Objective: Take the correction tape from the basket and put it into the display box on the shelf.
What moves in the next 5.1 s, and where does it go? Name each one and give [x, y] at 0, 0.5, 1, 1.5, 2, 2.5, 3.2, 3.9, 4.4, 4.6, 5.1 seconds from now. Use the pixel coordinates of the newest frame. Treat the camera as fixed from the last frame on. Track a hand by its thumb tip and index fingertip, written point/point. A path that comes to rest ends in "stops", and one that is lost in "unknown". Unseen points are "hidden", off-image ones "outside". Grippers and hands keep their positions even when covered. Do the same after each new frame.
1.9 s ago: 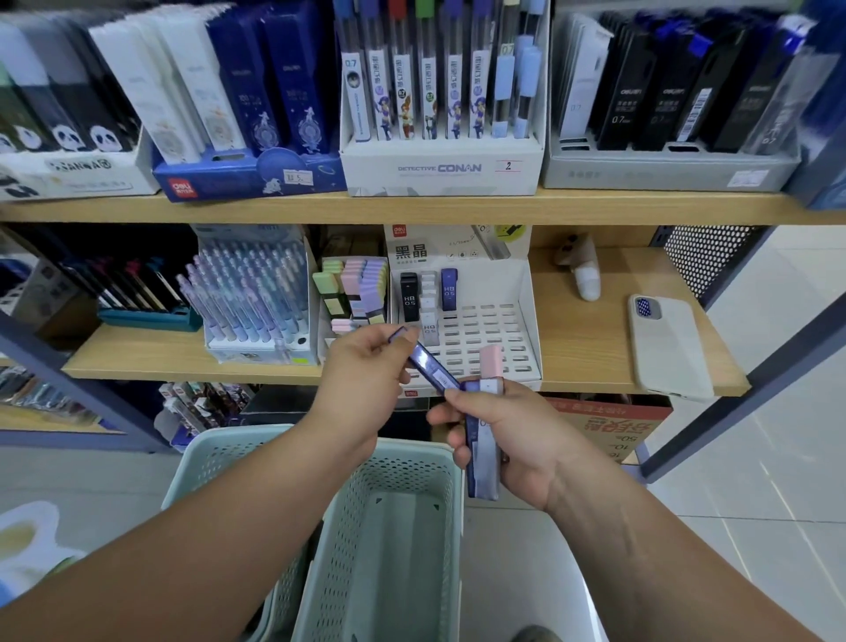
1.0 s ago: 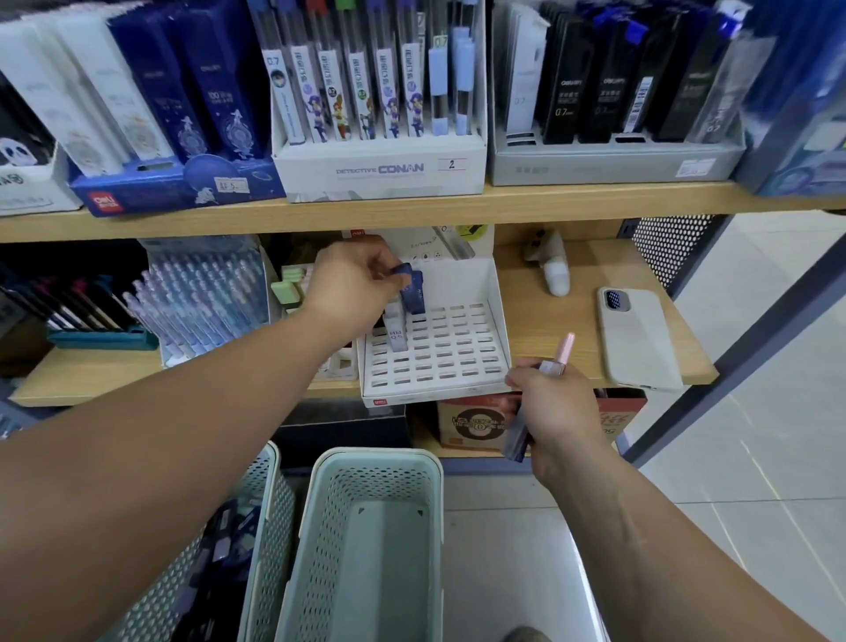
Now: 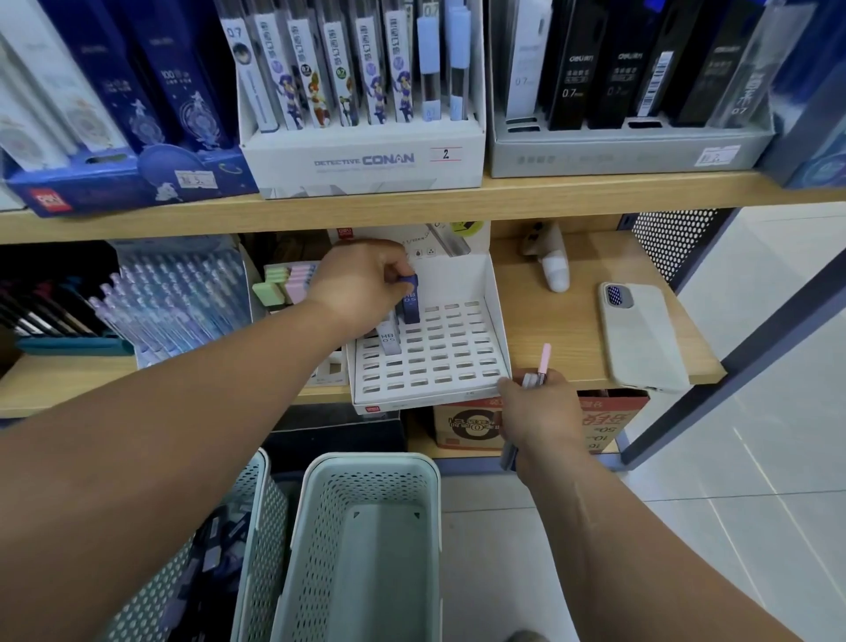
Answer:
blue lead refill case: [509, 454] [506, 462] [482, 374] [435, 379] [456, 382] [443, 394] [410, 306] [413, 311] [414, 313] [413, 315] [410, 321]
pale grey lead refill case: [521, 413] [520, 426] [489, 400] [489, 416] [499, 412] [500, 418] [533, 406] [526, 414] [505, 407] [492, 403] [439, 433]
pink-capped refill case: [539, 377] [544, 390] [527, 349] [517, 359] [504, 360] [508, 363] [552, 363] [550, 364] [538, 364] [523, 353] [484, 368]
left hand: [407, 285]/[408, 280] [409, 292]/[411, 279] [452, 402]/[456, 432] [428, 394]/[452, 399] [460, 414]/[483, 384] [448, 368]/[451, 341] [406, 288]/[407, 276] [408, 287]/[410, 273] [418, 298]/[420, 289] [468, 328]/[453, 350] [452, 445]/[454, 375]
right hand: [503, 376]/[507, 377] [506, 397]/[508, 395] [469, 330]/[473, 326] [474, 335]/[465, 349] [459, 349]/[454, 363] [454, 361]/[452, 360] [510, 355]/[503, 349] [521, 331]/[497, 351] [518, 323]/[502, 364] [511, 309]/[484, 353] [426, 351]/[442, 378]

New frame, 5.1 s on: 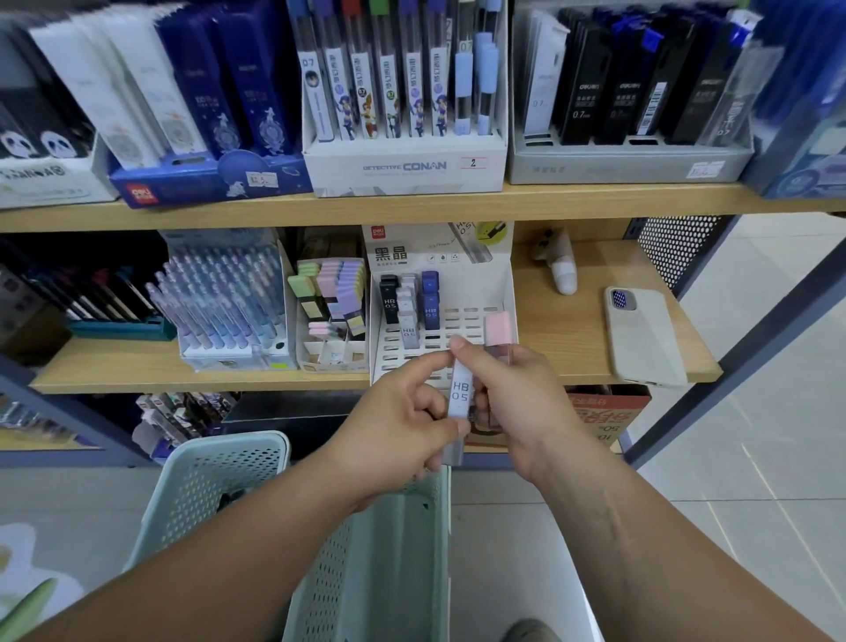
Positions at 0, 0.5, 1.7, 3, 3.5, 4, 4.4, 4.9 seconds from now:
pale grey lead refill case: [459, 404] [400, 350] [408, 333] hidden hidden [394, 343] stops
pink-capped refill case: [498, 352] [503, 367] [505, 367] [322, 305] [329, 311] [326, 297] [334, 315] [337, 308]
left hand: [468, 420]/[473, 354] [399, 332]/[395, 319] [399, 332]/[403, 311] [285, 380]/[311, 345] [289, 380]/[311, 343] [314, 332]/[320, 297] [301, 373]/[313, 363] [297, 387]/[319, 341]
right hand: [447, 335]/[460, 362] [486, 329]/[461, 361] [508, 317]/[466, 348] [320, 283]/[318, 276] [327, 298]/[323, 288] [329, 274]/[329, 273] [341, 289]/[338, 285] [339, 290]/[334, 281]

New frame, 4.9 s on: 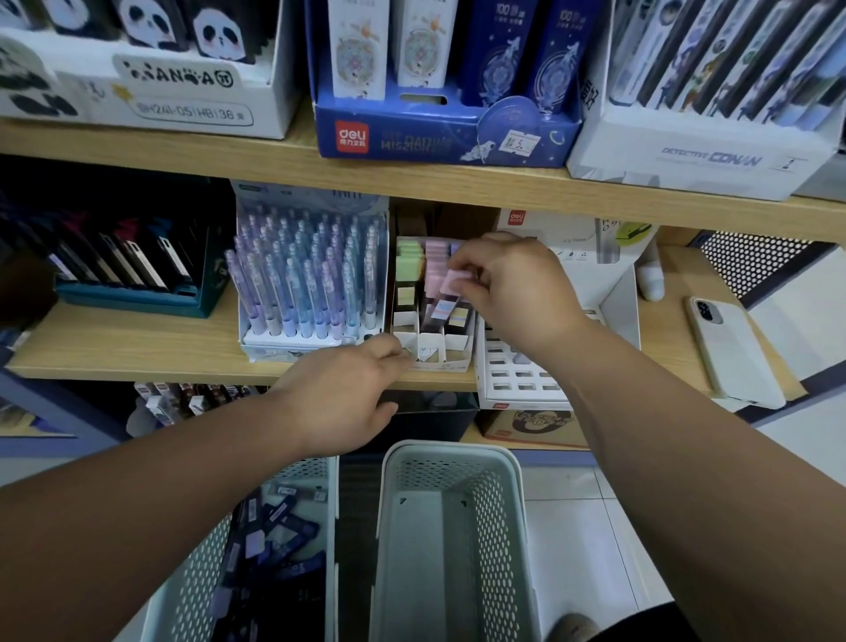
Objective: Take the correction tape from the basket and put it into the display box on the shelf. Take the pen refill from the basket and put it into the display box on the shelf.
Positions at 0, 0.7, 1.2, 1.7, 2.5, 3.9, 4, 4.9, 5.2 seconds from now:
left hand: [405, 393]/[425, 338] [397, 404]/[418, 339] [332, 437]/[339, 403] [152, 601]/[152, 544] [251, 569]/[231, 555] unknown
right hand: [459, 281]/[453, 269] [450, 299]/[448, 278] [460, 313]/[464, 301] [315, 518]/[336, 481] [318, 541]/[330, 526] [326, 544]/[326, 502] [326, 546]/[327, 502] stops

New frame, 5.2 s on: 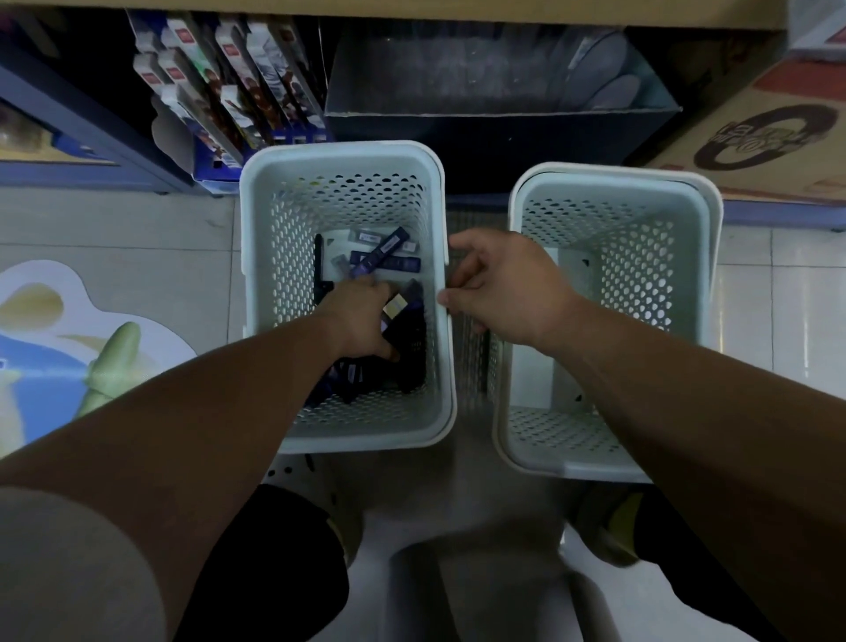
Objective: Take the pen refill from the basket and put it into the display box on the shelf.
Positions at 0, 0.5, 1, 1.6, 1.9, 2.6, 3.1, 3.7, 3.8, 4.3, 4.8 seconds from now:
purple-capped refill case: [399, 303] [394, 293] [374, 273] [149, 233] [144, 295] [171, 318] [165, 313] outside outside hidden hidden
black HB lead refill case: hidden hidden hidden hidden hidden hidden hidden [298, 285] [325, 259] hidden hidden
black HB lead refill case: hidden hidden hidden [198, 307] [204, 341] [223, 355] [215, 347] [90, 292] [71, 265] hidden hidden
bunch of black and blue refill cases: hidden hidden [391, 310] [183, 310] [185, 343] [206, 358] [197, 353] [59, 289] [33, 272] hidden hidden
left hand: [398, 365]/[391, 307] [388, 351]/[381, 323] [407, 342]/[395, 318] [236, 310]/[223, 289] [236, 343]/[216, 330] [254, 345]/[244, 328] [251, 345]/[235, 329] [139, 306]/[197, 260] [127, 294]/[205, 230] unknown
right hand: [440, 296]/[441, 246] [437, 302]/[438, 250] [432, 305]/[434, 253] [373, 297]/[367, 269] [357, 347]/[370, 341] [331, 323]/[363, 313] [309, 320]/[334, 302] [264, 271]/[269, 255] [272, 243]/[255, 173] unknown

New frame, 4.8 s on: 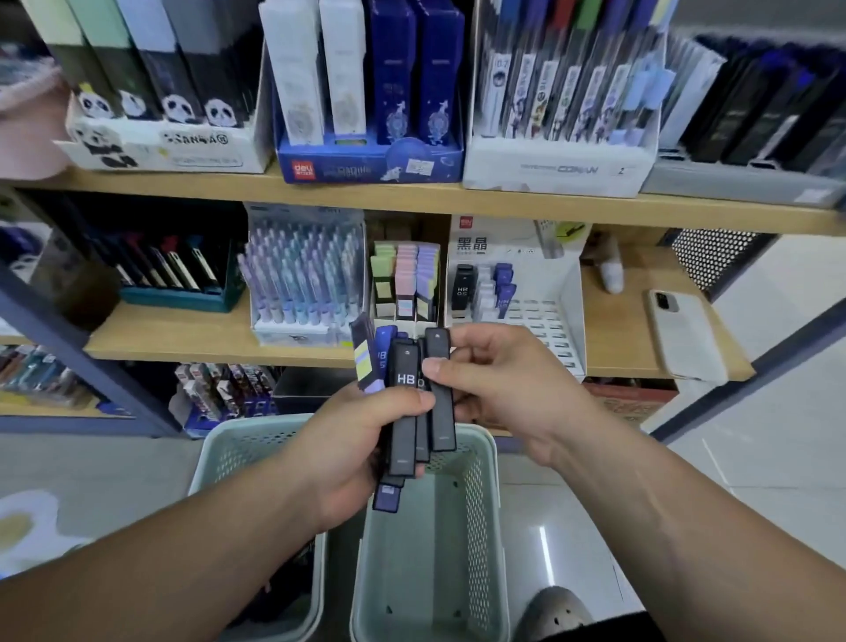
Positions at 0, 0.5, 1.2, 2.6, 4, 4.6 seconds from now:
purple-capped refill case: [365, 359] [335, 333] [331, 328] stops
black HB lead refill case: [440, 389] [476, 291] [468, 280] hidden [454, 289] [454, 289]
black HB lead refill case: [422, 410] [390, 367] [387, 361] [384, 350] [463, 298] [455, 299]
black HB lead refill case: [404, 406] [372, 369] [369, 361] [363, 354] [362, 358] [366, 361]
bunch of black and blue refill cases: [389, 417] [360, 382] [359, 374] [355, 367] [352, 373] [355, 375]
left hand: [442, 405]/[448, 383] [397, 366]/[405, 365] [393, 355]/[403, 356] [389, 346]/[398, 343] [387, 351]/[396, 345] [393, 354]/[397, 353]
right hand: [424, 367]/[420, 354] [489, 267]/[486, 253] [483, 260]/[483, 250] [414, 270]/[417, 280] [475, 281]/[465, 270] [447, 266]/[449, 270]

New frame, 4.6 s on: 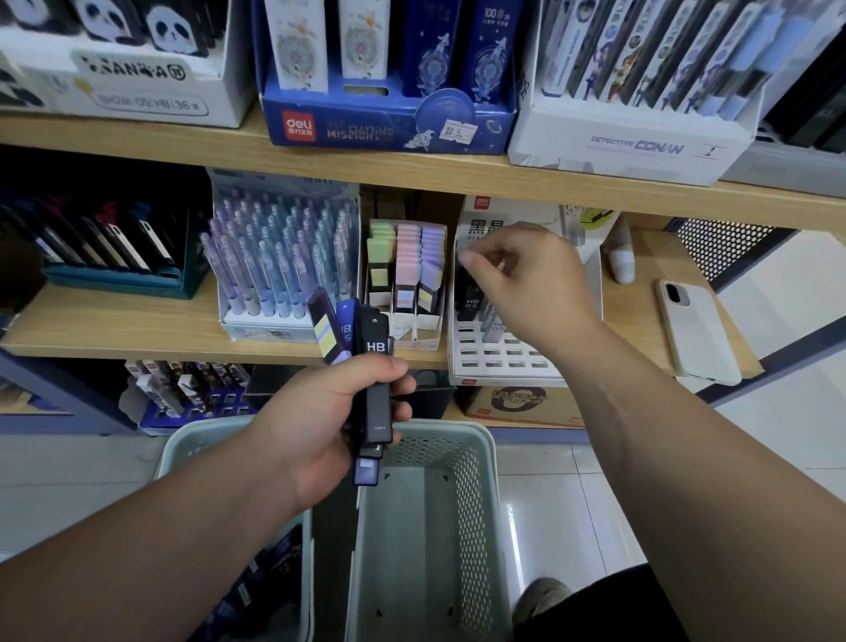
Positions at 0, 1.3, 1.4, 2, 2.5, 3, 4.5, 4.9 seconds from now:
purple-capped refill case: [326, 332] [341, 336] [339, 336] [333, 335] [350, 338] [399, 359] [438, 276] [433, 288]
black HB lead refill case: [377, 379] [478, 301] [477, 301] [475, 303] [468, 316] hidden hidden hidden
bunch of black and blue refill cases: [361, 394] [382, 397] [381, 396] [377, 396] [384, 401] [411, 429] [335, 387] [318, 390]
left hand: [409, 370]/[411, 365] [427, 368]/[424, 371] [424, 367]/[420, 371] [419, 367]/[416, 367] [428, 386]/[422, 383] [454, 444]/[445, 433] [378, 370]/[372, 364] [362, 372]/[358, 365]
right hand: [463, 255]/[464, 260] [492, 280]/[483, 267] [490, 283]/[481, 270] [489, 282]/[480, 270] [449, 261]/[452, 263] [402, 333]/[398, 308] [447, 259]/[448, 243] [443, 274]/[434, 258]

